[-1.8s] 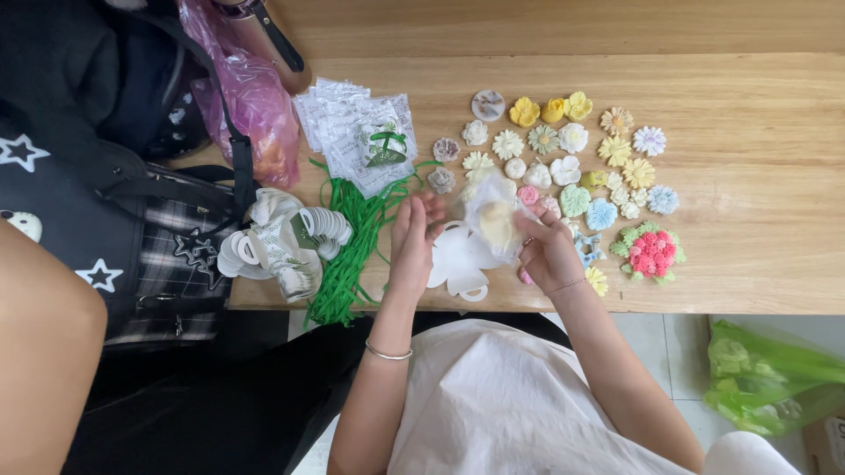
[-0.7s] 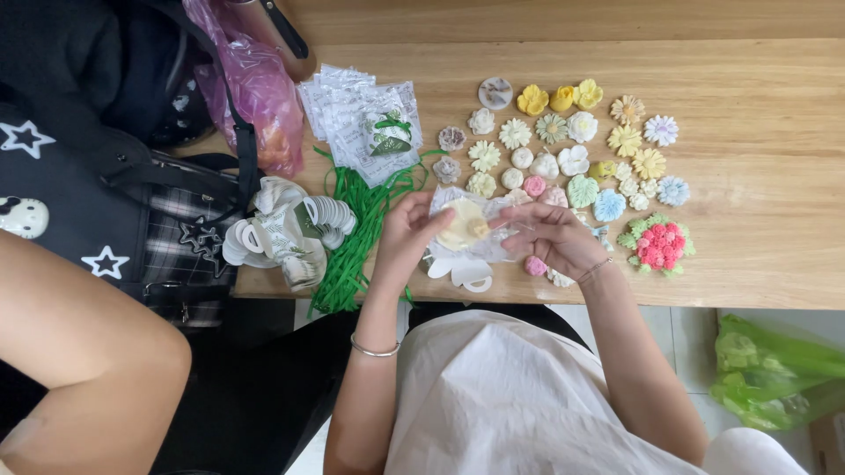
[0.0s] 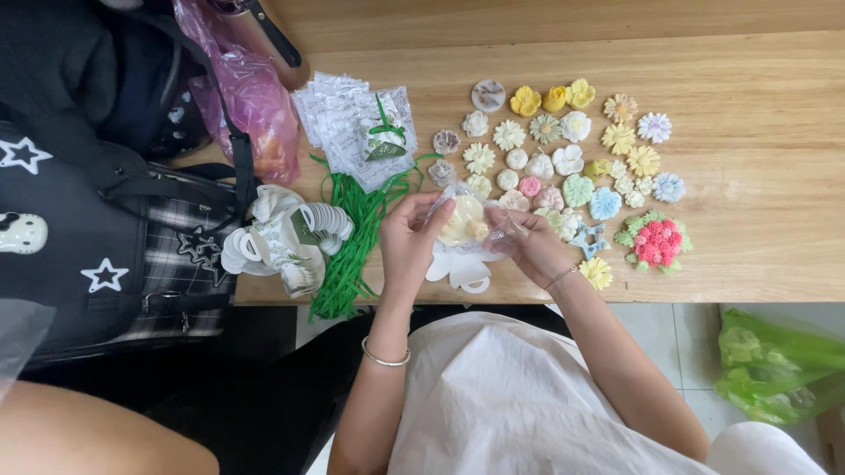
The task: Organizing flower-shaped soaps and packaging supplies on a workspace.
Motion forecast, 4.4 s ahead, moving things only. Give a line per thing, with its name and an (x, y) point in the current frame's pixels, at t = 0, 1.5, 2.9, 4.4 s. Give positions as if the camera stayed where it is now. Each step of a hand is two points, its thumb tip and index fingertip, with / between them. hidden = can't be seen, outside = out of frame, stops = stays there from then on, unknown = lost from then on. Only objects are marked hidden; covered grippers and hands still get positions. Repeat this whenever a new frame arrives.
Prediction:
round cream soap disc: (461, 220) (493, 196) (475, 210) (486, 194)
printed plastic wrapper: (473, 224) (461, 279) stops
left hand: (451, 205)/(445, 198) (480, 227)/(464, 177) (440, 199)/(461, 205) (462, 207)/(474, 199)
right hand: (502, 218)/(488, 215) (524, 207)/(515, 167) (515, 218)/(497, 199) (535, 200)/(512, 189)

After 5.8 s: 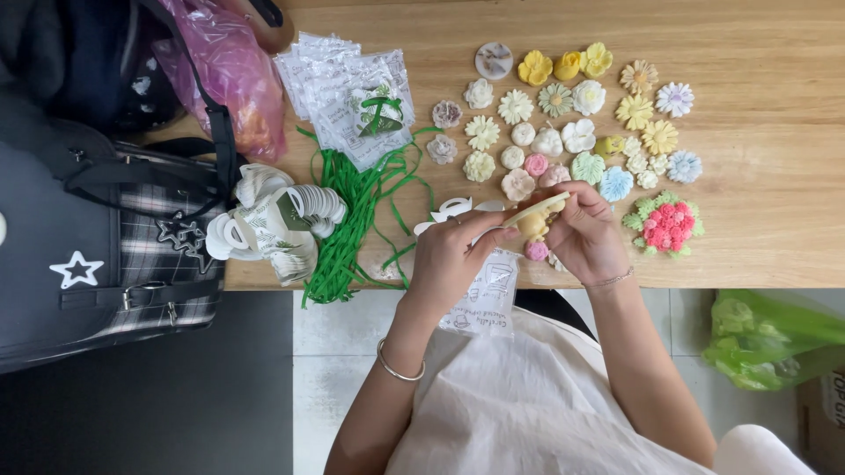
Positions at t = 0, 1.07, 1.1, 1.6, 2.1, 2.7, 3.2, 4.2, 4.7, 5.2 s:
round cream soap disc: (535, 215) (521, 176) (520, 175) (487, 62) (457, 61) stops
printed plastic wrapper: (481, 293) (467, 275) (467, 274) (450, 261) (438, 245) (469, 239) (486, 260) (457, 238) (314, 127) (371, 117)
folded green and white gift box: (378, 112) (378, 112) (378, 112) (378, 112) (378, 112) (378, 112) (378, 112) (378, 112) (380, 100) (424, 85)
green ribbon: (380, 104) (380, 104) (380, 104) (380, 104) (380, 104) (380, 104) (380, 104) (380, 104) (389, 93) (443, 84)
left hand: (509, 233)/(508, 219) (501, 196)/(507, 191) (500, 195)/(507, 189) (433, 206)/(428, 193) (409, 209)/(415, 216) (445, 211)/(438, 191) (488, 242)/(478, 221) (435, 239)/(429, 230) (327, 166)/(281, 132) (360, 133)/(325, 102)
right hand: (573, 202)/(561, 189) (558, 186)/(542, 168) (556, 186)/(540, 169) (516, 70)/(510, 59) (478, 55)/(475, 52) (488, 210)/(487, 198) (488, 221)/(490, 202) (474, 197)/(476, 205) (385, 96)/(378, 76) (445, 79)/(443, 70)

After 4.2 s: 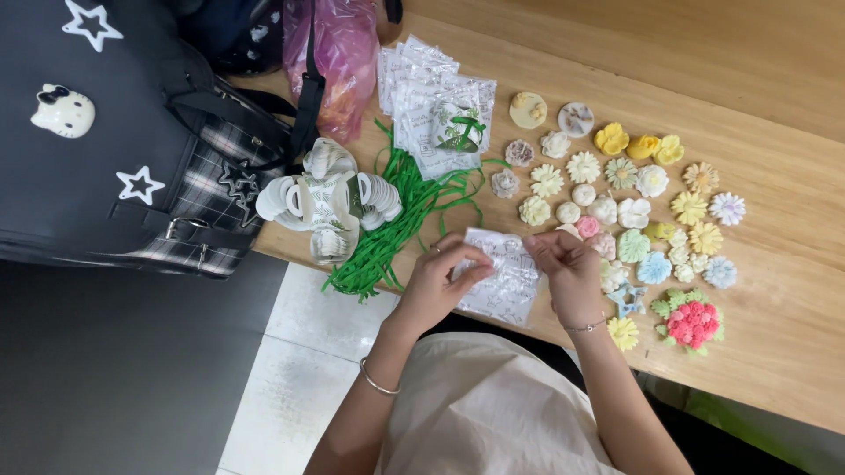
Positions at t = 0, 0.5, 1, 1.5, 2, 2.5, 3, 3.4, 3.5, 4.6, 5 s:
printed plastic wrapper: (499, 276) (402, 130) (443, 136) (453, 145) stops
folded green and white gift box: (457, 128) (455, 123) (500, 121) (521, 228) (458, 261) (517, 290) (489, 285) stops
unfolded paper box template: (516, 257) (516, 257) (516, 257) (516, 257) (514, 283) (595, 247) (421, 240) (340, 250) (335, 247) (341, 200) (341, 200)
stack of printed wrappers: (432, 104) (432, 104) (432, 104) (432, 104) (432, 104) (432, 104) (432, 104) (432, 104) (432, 104) (432, 104) (448, 115)
green ribbon: (467, 125) (469, 120) (521, 128) (539, 215) (463, 236) (536, 307) (508, 295) stops
left hand: (488, 272)/(485, 262) (402, 171)/(374, 127) (430, 149)/(409, 110) (538, 237)/(519, 197) (455, 255)/(441, 236) (523, 319)/(507, 273) (300, 254)/(306, 244) (336, 255)/(282, 221) (338, 259)/(277, 219) (414, 157)/(392, 135) (445, 146)/(408, 71)
right hand: (531, 243)/(529, 250) (469, 124)/(470, 103) (532, 127)/(533, 119) (558, 221)/(559, 209) (539, 283)/(563, 259) (674, 212)/(677, 209) (412, 205)/(409, 197) (338, 223)/(326, 206) (344, 218)/(322, 210) (479, 183)/(496, 158) (458, 168)/(493, 122)

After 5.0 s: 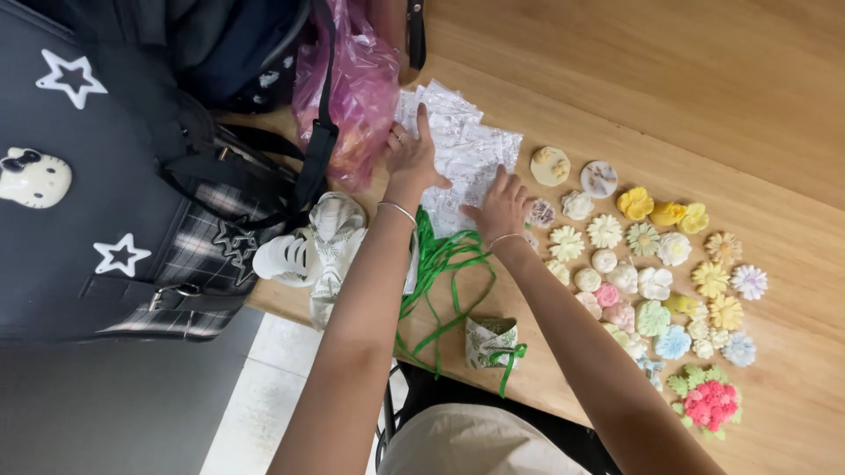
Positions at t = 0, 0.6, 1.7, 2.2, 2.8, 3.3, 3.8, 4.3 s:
printed plastic wrapper: (456, 195) (460, 194) (457, 239) stops
stack of printed wrappers: (456, 154) (471, 157) (506, 172) (502, 159) (502, 152) (497, 141) (476, 131) (476, 135)
left hand: (449, 187)/(416, 104) (466, 156)/(445, 117) (488, 201)/(460, 113) (492, 192)/(474, 123) (495, 183)/(473, 130) (470, 160)/(464, 124) (459, 136)/(452, 123) (464, 146)/(460, 131)
right hand: (462, 210)/(504, 166) (471, 169)/(502, 139) (523, 179)/(526, 165) (498, 195)/(514, 155) (502, 188)/(525, 126) (525, 183)/(567, 130) (529, 185)/(527, 186) (498, 193)/(495, 193)

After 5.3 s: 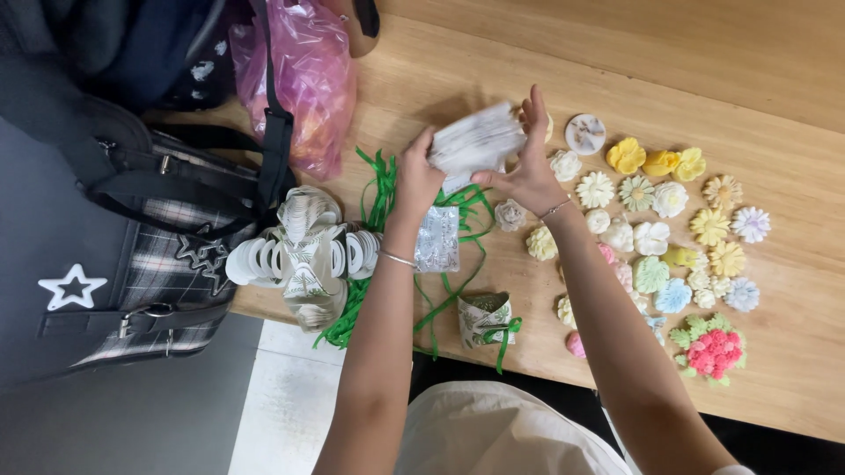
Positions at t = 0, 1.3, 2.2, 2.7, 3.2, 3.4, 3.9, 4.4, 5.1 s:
stack of printed wrappers: (475, 142) (480, 137) (482, 162) (475, 158) (465, 151) (471, 162) (498, 130) (484, 104) (454, 103)
brown and white flower soap: (528, 186) (528, 186) (528, 186) (528, 186) (528, 186) (528, 186) (528, 186) (528, 186) (508, 144)
left hand: (446, 156)/(437, 127) (473, 151)/(445, 112) (442, 130)/(441, 140) (476, 174)/(456, 120) (461, 163)/(457, 134) (450, 180)/(450, 147) (483, 116)/(454, 100) (486, 143)/(492, 114) (453, 136)/(429, 82)
right hand: (473, 178)/(538, 88) (493, 142)/(493, 129) (494, 176)/(489, 157) (484, 169)/(487, 143) (461, 179)/(480, 112) (453, 207)/(467, 144) (511, 144)/(517, 130) (498, 117)/(526, 103) (519, 141)/(527, 134)

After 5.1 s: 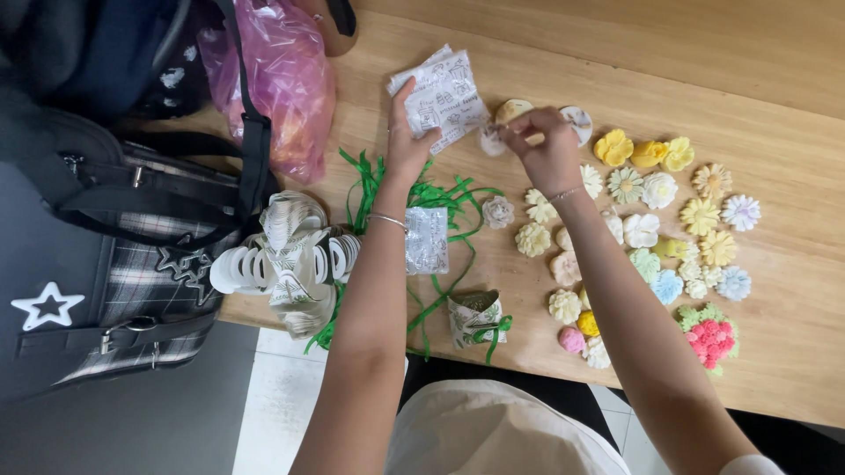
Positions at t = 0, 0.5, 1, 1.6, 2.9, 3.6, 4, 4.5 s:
folded green and white gift box: (475, 319) (475, 319) (487, 326) (501, 312) (506, 340) (509, 369) (466, 354) (482, 346)
stack of printed wrappers: (440, 98) (425, 85) (438, 113) stops
green ribbon: (496, 330) (496, 330) (496, 330) (534, 313) (589, 292) (534, 355) (497, 356) (645, 407)
brown and white flower soap: (494, 139) (438, 92) (445, 113) stops
left hand: (440, 132)/(413, 77) (435, 119)/(398, 79) (499, 356)/(482, 287) (507, 358)/(488, 289) (508, 381)/(499, 321) (520, 411)/(504, 350) (479, 400)/(468, 346) (510, 402)/(469, 328)
right hand: (505, 134)/(513, 127) (455, 106)/(455, 75) (529, 319)/(527, 299) (537, 325)/(536, 311) (656, 297)/(639, 291) (543, 361)/(545, 355) (521, 373)/(526, 356) (687, 406)/(687, 413)

